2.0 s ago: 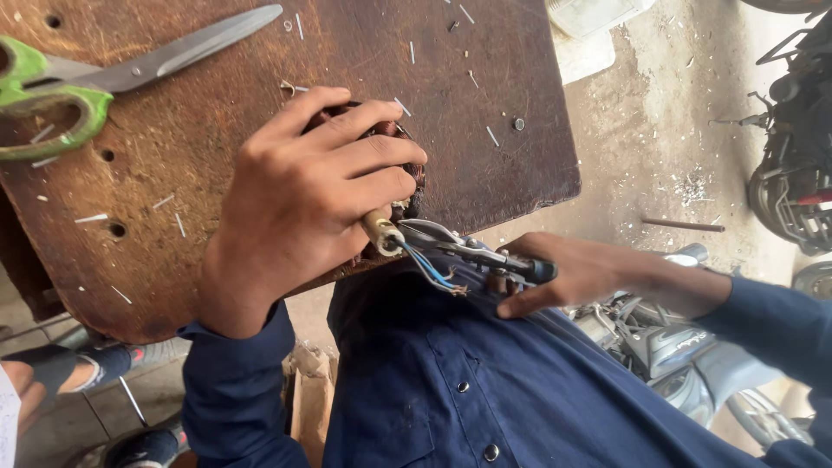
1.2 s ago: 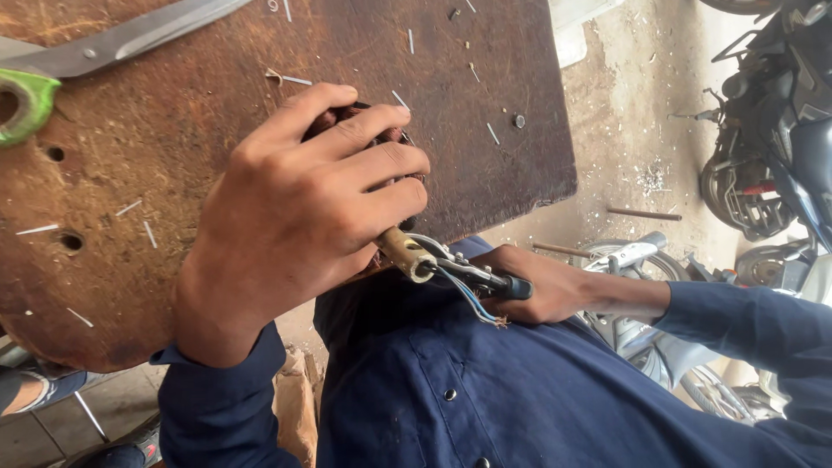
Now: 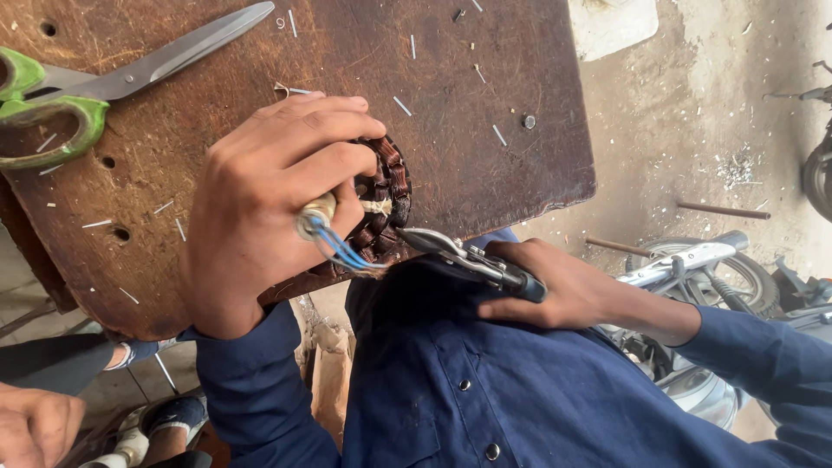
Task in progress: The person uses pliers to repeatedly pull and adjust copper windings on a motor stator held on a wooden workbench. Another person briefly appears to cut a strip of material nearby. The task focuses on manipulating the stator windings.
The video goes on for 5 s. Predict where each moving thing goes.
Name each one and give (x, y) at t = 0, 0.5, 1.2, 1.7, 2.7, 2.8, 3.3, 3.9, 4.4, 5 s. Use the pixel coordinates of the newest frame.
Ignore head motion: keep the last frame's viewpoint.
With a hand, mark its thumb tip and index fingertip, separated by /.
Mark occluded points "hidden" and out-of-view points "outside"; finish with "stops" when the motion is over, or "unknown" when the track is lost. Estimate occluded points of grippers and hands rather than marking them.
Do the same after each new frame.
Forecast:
copper-wound motor stator with shaft: (341, 198) (334, 200) (337, 205) (333, 198) (333, 198) (333, 201) (340, 201) (343, 202) (346, 199) (357, 213)
black-handled metal pliers: (474, 260) (473, 273) (477, 258) (496, 254) (508, 255) (514, 257) (515, 261) (506, 271) (498, 269) (509, 259)
left hand: (358, 169)/(363, 160) (350, 167)/(356, 165) (348, 171)/(364, 148) (358, 162)/(350, 110) (359, 164)/(358, 108) (359, 162)/(357, 106) (366, 161)/(365, 107) (367, 172)/(365, 114) (372, 170)/(373, 111) (388, 179)/(421, 168)
right hand: (487, 317)/(486, 267) (475, 326)/(488, 289) (484, 317)/(487, 294) (521, 318)/(521, 281) (541, 314)/(538, 262) (547, 309)/(549, 270) (555, 326)/(538, 274) (539, 328)/(535, 284) (549, 319)/(528, 278) (585, 286)/(538, 304)

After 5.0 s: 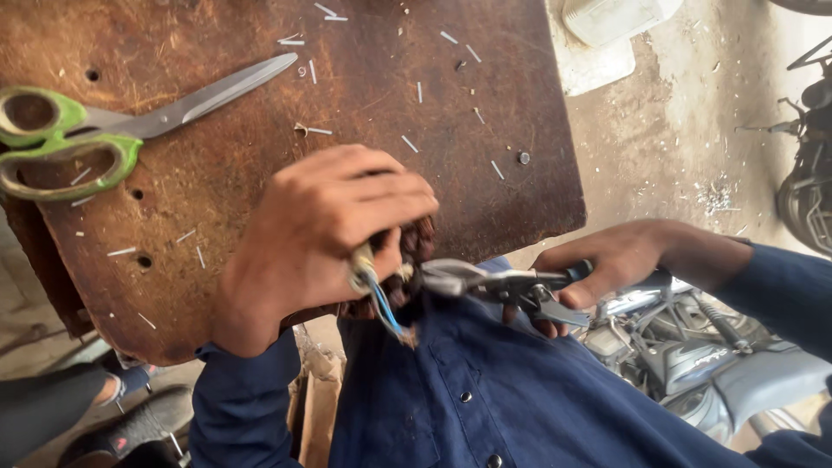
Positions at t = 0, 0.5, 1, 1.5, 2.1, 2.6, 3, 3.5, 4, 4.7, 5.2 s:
copper-wound motor stator with shaft: (368, 244) (381, 243) (367, 244) (363, 229) (368, 226) (354, 224) (370, 224) (364, 225) (366, 219) (368, 227) (364, 237)
black-handled metal pliers: (504, 285) (523, 308) (515, 304) (505, 280) (496, 263) (483, 252) (476, 262) (480, 268) (488, 268) (486, 275) (483, 291)
left hand: (397, 213)/(426, 204) (416, 218)/(440, 199) (401, 204)/(416, 207) (374, 203)/(415, 179) (391, 206)/(390, 151) (376, 219)/(349, 151) (385, 211)/(394, 162) (386, 199)/(407, 180) (397, 203)/(416, 182) (401, 206)/(419, 192) (389, 216)/(401, 210)
right hand: (576, 310)/(532, 327) (563, 368)/(520, 292) (570, 368)/(523, 311) (519, 354)/(495, 282) (522, 321)/(481, 291) (515, 311)/(475, 287) (509, 324)/(485, 284) (504, 329)/(492, 296) (501, 329)/(499, 303) (493, 326)/(503, 315) (494, 329)/(494, 322)

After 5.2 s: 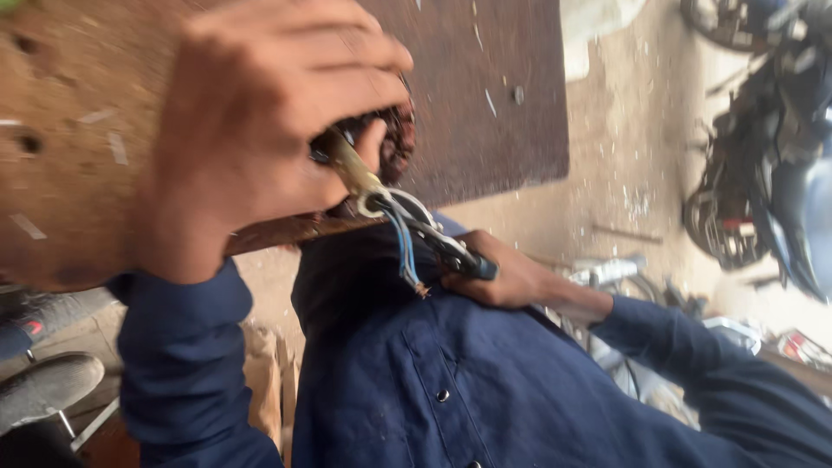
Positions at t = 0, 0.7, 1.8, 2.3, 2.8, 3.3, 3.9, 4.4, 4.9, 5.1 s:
copper-wound motor stator with shaft: (335, 137) (328, 134) (328, 143) (341, 149) (353, 154) (356, 157) (348, 154) (348, 148) stops
black-handled metal pliers: (442, 246) (436, 240) (419, 272) (414, 278) (407, 288) (400, 306) (423, 271) (441, 269) (438, 272) (436, 279)
left hand: (366, 116)/(382, 108) (346, 114)/(364, 97) (344, 118)/(380, 125) (365, 132)/(400, 141) (388, 158)/(424, 151) (365, 168)/(399, 161) (364, 135)/(401, 138) (377, 131)/(400, 137) (380, 137)/(402, 138) (392, 138)/(406, 138)
right hand: (451, 284)/(450, 278) (458, 275)/(449, 253) (422, 343)/(403, 322) (418, 360)/(412, 336) (393, 353)/(401, 337) (387, 357)/(399, 349) (423, 326)/(424, 320) (430, 334)/(448, 309) (438, 352)/(433, 326) (430, 356)/(427, 329)

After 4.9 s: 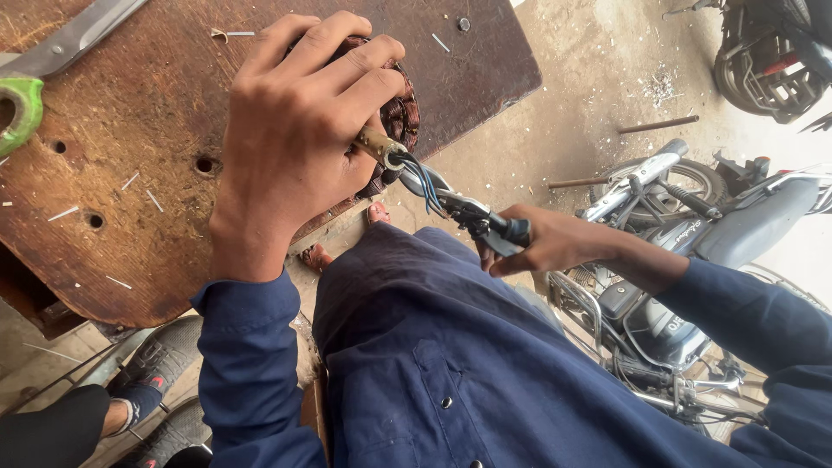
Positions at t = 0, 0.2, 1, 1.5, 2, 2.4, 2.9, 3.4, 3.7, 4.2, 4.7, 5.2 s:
black-handled metal pliers: (468, 213) (468, 221) (452, 228) (444, 228) (439, 231) (444, 219) (455, 211) (449, 211) (456, 218) (465, 222) (484, 219) (466, 220)
left hand: (367, 102)/(385, 95) (378, 100)/(389, 94) (362, 103)/(386, 92) (354, 91)/(379, 88) (358, 100)/(386, 100) (367, 104)/(397, 93) (355, 101)/(392, 67) (366, 105)/(378, 63) (385, 117)/(399, 92) (383, 108)/(400, 111) (368, 109)/(393, 107) (364, 114)/(395, 108)
right hand: (492, 281)/(481, 263) (487, 288)/(476, 267) (456, 272)/(450, 253) (458, 273)/(451, 251) (458, 282)/(452, 266) (455, 262)/(474, 264) (464, 249)/(478, 245) (461, 251)/(479, 250) (489, 265)/(490, 256) (505, 275)/(491, 267) (507, 267)/(506, 253) (502, 267)/(491, 244)

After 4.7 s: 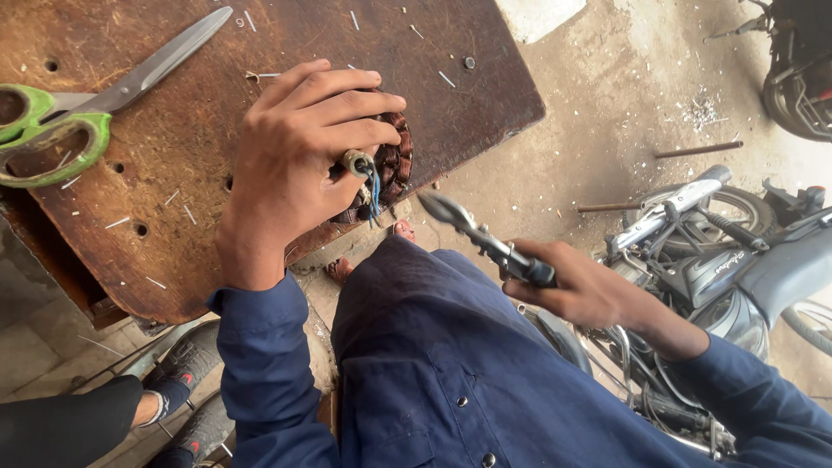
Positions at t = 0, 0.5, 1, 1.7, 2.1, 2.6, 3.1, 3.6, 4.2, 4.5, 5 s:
black-handled metal pliers: (486, 242) (471, 242) (480, 234) (479, 228) (485, 222) (478, 237) (463, 241) (460, 240) (467, 231) (466, 232) (462, 244)
left hand: (370, 141)/(393, 139) (368, 144)/(395, 140) (370, 150)/(395, 135) (376, 143)/(400, 131) (391, 140)/(400, 130) (379, 134)/(395, 126) (349, 125)/(363, 130) (365, 127)/(375, 129) (382, 143)/(405, 137) (389, 145)/(405, 143) (383, 147)/(411, 143)
right hand: (505, 289)/(508, 275) (502, 288)/(497, 266) (511, 282)/(504, 266) (496, 265)/(514, 264) (506, 249)/(526, 259) (499, 275)/(513, 273) (482, 290)/(474, 294) (486, 285)/(488, 297) (498, 270)/(502, 265) (490, 281)/(484, 275) (490, 307)/(480, 299)

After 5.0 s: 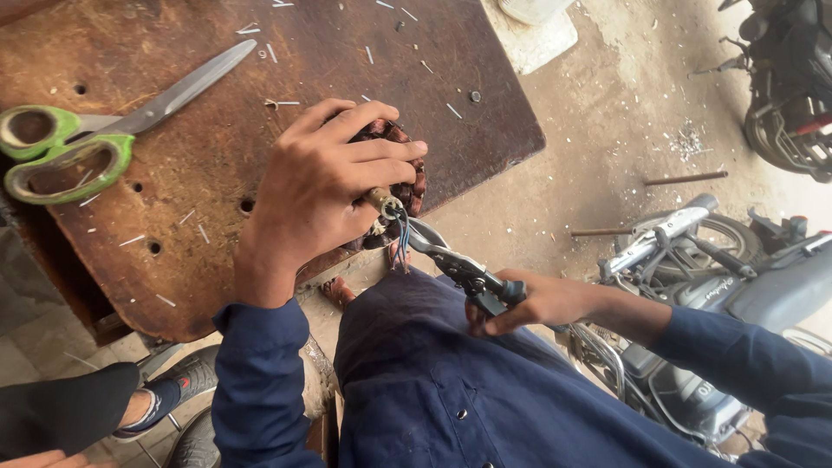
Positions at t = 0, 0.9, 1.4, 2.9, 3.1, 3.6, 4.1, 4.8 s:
left hand: (391, 177)/(418, 174) (375, 174)/(402, 167) (382, 171)/(403, 167) (381, 158)/(398, 138) (379, 159)/(394, 141) (396, 171)/(398, 152) (396, 175)/(402, 157) (388, 170)/(395, 182)
right hand: (490, 333)/(480, 325) (477, 335)/(468, 321) (487, 334)/(472, 319) (470, 306)/(481, 287) (466, 308)/(478, 288) (472, 308)/(481, 300) (471, 315)/(484, 299) (481, 313)/(488, 302)

